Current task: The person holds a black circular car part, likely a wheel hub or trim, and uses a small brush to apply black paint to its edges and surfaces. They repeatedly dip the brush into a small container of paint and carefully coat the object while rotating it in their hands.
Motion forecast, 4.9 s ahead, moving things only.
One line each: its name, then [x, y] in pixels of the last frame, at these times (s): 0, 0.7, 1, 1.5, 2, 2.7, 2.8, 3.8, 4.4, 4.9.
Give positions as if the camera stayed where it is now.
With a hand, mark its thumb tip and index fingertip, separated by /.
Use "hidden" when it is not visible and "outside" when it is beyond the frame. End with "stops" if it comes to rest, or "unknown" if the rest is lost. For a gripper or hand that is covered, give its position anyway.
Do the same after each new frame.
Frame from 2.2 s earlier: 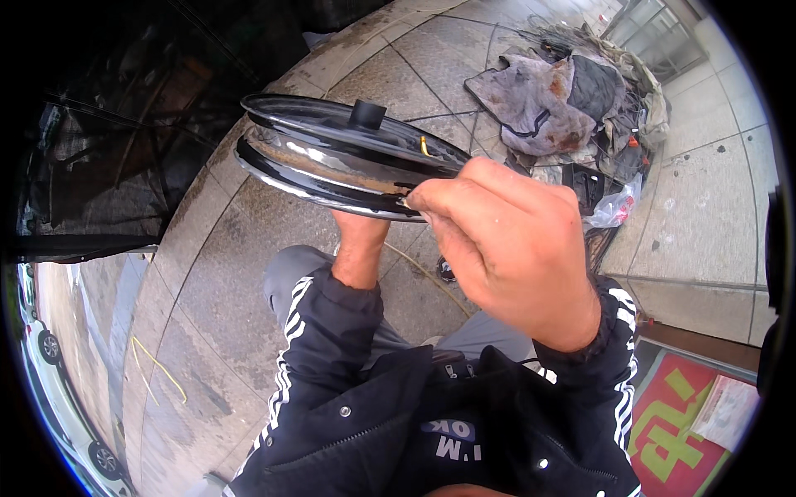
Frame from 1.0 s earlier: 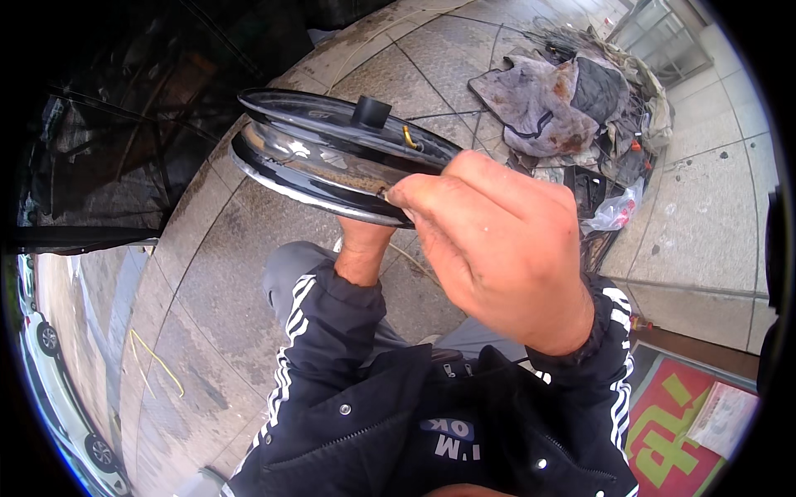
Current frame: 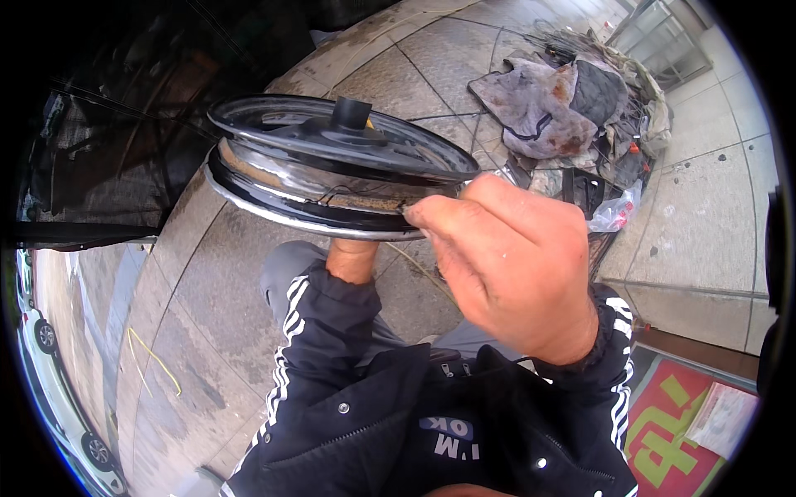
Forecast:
black metal wheel rim: [342, 168] [343, 170] [347, 170] [344, 163] [355, 140] [359, 136] [367, 139] [363, 100] [386, 149] [386, 179]
small paint brush: [405, 210] [394, 215] [422, 212] [383, 215] [465, 216] [437, 209] [476, 227] [418, 147] [590, 139] [458, 109]
left hand: [359, 173]/[372, 152] [353, 171]/[366, 150] [355, 170]/[368, 150] [359, 164]/[373, 145] [361, 143]/[381, 129] [385, 150]/[388, 128] [390, 152]/[390, 132] [440, 157]/[428, 121] [396, 175]/[396, 142] [380, 184]/[370, 140]
right hand: [449, 231]/[435, 214] [440, 235]/[424, 215] [450, 232]/[434, 212] [446, 240]/[434, 225] [495, 235]/[488, 218] [491, 238]/[488, 223] [508, 248]/[504, 233] [489, 200]/[476, 185] [594, 151]/[586, 136] [470, 118]/[451, 110]

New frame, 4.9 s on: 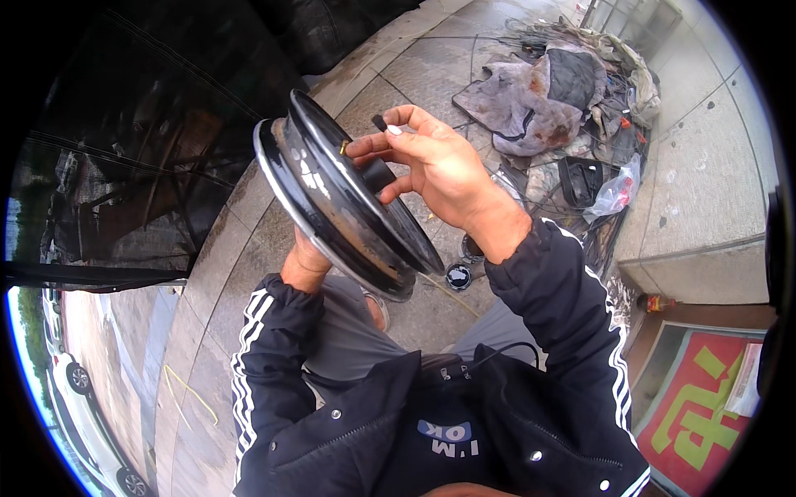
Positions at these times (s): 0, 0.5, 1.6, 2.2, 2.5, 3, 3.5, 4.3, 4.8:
black metal wheel rim: [348, 195] [345, 199] [283, 224] [328, 199] [357, 183] [354, 176] stops
small paint brush: [383, 125] [382, 134] [457, 278] [468, 260] [446, 184] [372, 192] [349, 171] [363, 171] [396, 205]
left hand: [350, 201]/[342, 167] [340, 202]/[353, 175] [259, 224]/[268, 210] [329, 200]/[322, 189] [369, 189]/[345, 170] [379, 186]/[342, 162] [382, 184]/[341, 158] [382, 187]/[342, 162] [372, 185]/[331, 164]
right hand: [391, 129]/[380, 128] [390, 138]/[382, 137] [457, 275]/[458, 274] [472, 262]/[471, 260] [456, 188]/[455, 178] [397, 200]/[402, 198] [378, 179]/[377, 173] [397, 182]/[386, 170] [421, 216]/[415, 205]

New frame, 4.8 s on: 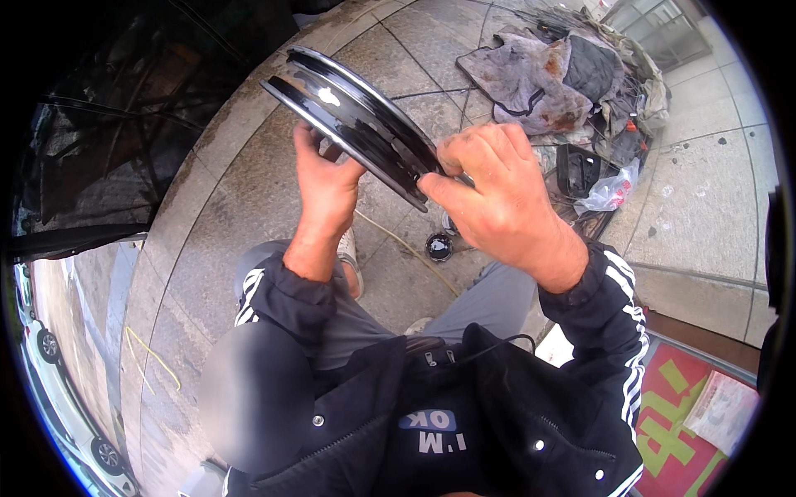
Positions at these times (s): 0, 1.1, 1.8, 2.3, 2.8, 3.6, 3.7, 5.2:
small paint brush: [419, 181] [433, 174] [429, 178] [427, 181] [405, 159] [387, 124] [392, 127] [433, 204]
left hand: [377, 145]/[326, 112] [370, 147]/[326, 114] [376, 149]/[329, 114] [380, 147]/[335, 111] [378, 144]/[339, 112] [390, 142]/[322, 105] [390, 142]/[321, 106] [376, 157]/[353, 126]
right hand: [448, 199]/[445, 186] [457, 189]/[453, 174] [451, 188]/[445, 174] [451, 192]/[444, 179] [432, 172]/[427, 158] [437, 156]/[435, 139] [435, 156]/[433, 139] [466, 227]/[455, 206]

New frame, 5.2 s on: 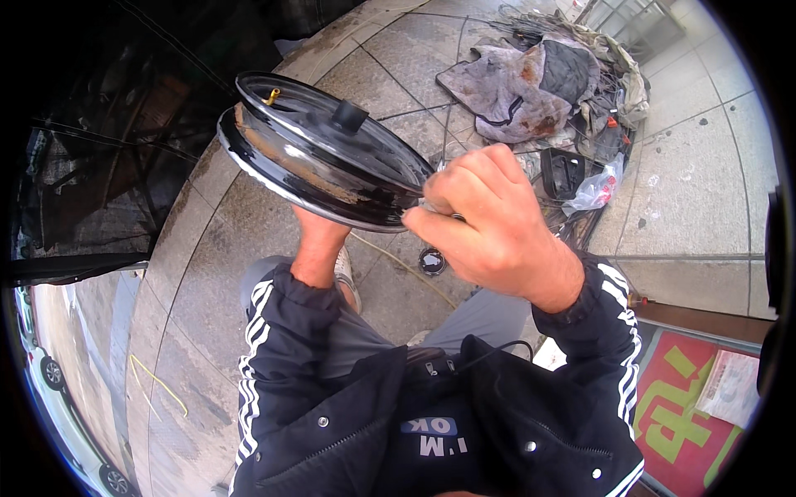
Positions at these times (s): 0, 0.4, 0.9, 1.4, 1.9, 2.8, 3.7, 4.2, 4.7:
black metal wheel rim: [327, 154] [212, 165] [216, 187] [240, 183] [280, 164] [292, 137] [293, 134] [310, 148] [310, 153]
small paint brush: [405, 214] [443, 254] [431, 257] [433, 261] [445, 240] [285, 139] [280, 143] [347, 186] [331, 193]
left hand: [359, 178]/[335, 151] [261, 171]/[224, 143] [190, 188]/[199, 156] [219, 179]/[225, 154] [253, 166]/[268, 147] [348, 145]/[315, 121] [352, 148]/[282, 117] [345, 156]/[313, 136] [349, 162]/[322, 144]
right hand: [438, 232]/[424, 214] [442, 254]/[443, 252] [433, 256]/[434, 255] [433, 256]/[435, 256] [449, 242]/[447, 241] [332, 153]/[313, 139] [325, 143]/[306, 139] [383, 188]/[379, 181] [364, 180]/[366, 177]

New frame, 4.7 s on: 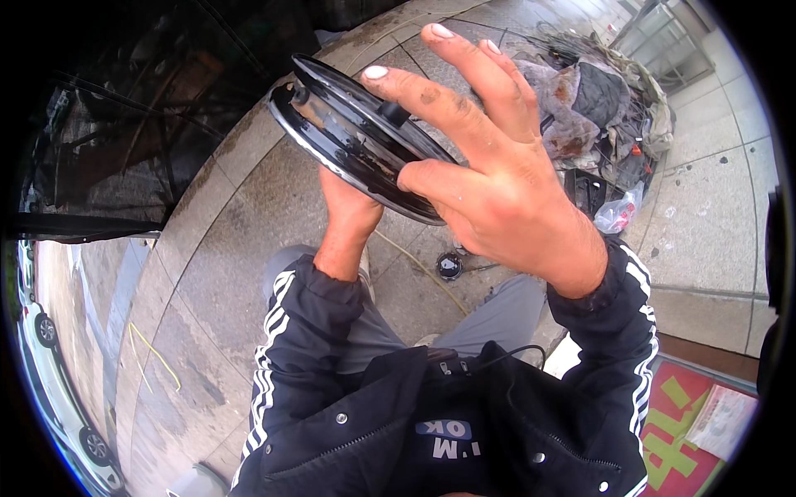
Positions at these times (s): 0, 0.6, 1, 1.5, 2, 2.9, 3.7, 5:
small paint brush: [399, 181] [381, 152] [389, 154] [400, 176] [416, 178] [453, 205] [485, 221] [459, 264]
left hand: [402, 156]/[376, 134] [406, 148]/[378, 130] [413, 148]/[367, 118] [402, 151]/[378, 127] [392, 151]/[376, 134] [376, 153]/[362, 131] [359, 152]/[348, 128] [350, 156]/[330, 133]
right hand: [432, 174]/[436, 171] [425, 177]/[423, 170] [436, 181]/[440, 175] [434, 186]/[442, 182] [455, 186]/[456, 179] [472, 212]/[474, 205] [509, 229]/[513, 228] [459, 263]/[460, 262]

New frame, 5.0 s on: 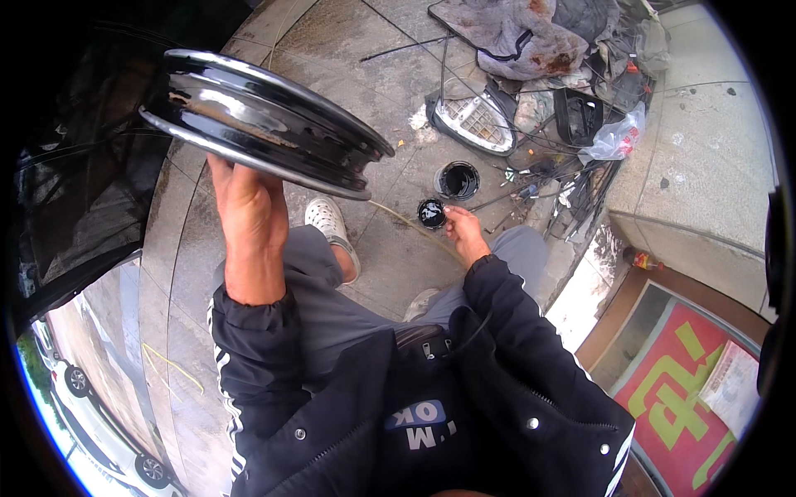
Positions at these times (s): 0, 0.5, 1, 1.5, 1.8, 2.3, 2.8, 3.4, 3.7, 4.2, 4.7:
black metal wheel rim: [264, 127] [306, 94] [315, 97] [317, 92] [313, 92] [309, 91] [314, 87] stops
small paint brush: [444, 210] [484, 189] [388, 65] [379, 46] [408, 87] [424, 126] [393, 50] [301, 6] [325, 15] [415, 85] [449, 151]
left hand: [253, 143]/[233, 117] [329, 130]/[256, 88] [341, 136]/[269, 88] [346, 133]/[273, 83] [340, 132]/[268, 87] [337, 129]/[262, 86] [339, 125]/[259, 82] [347, 125]/[268, 79] [348, 125]/[265, 79] [344, 121]/[262, 80] [347, 118]/[264, 78]
right hand: [444, 208]/[445, 207] [490, 191]/[487, 188] [431, 72]/[419, 48] [436, 73]/[407, 45] [457, 113]/[448, 98] [465, 144]/[457, 132] [446, 52]/[426, 36] outside [379, 15]/outside [465, 98]/[442, 77] [481, 169]/[475, 154]

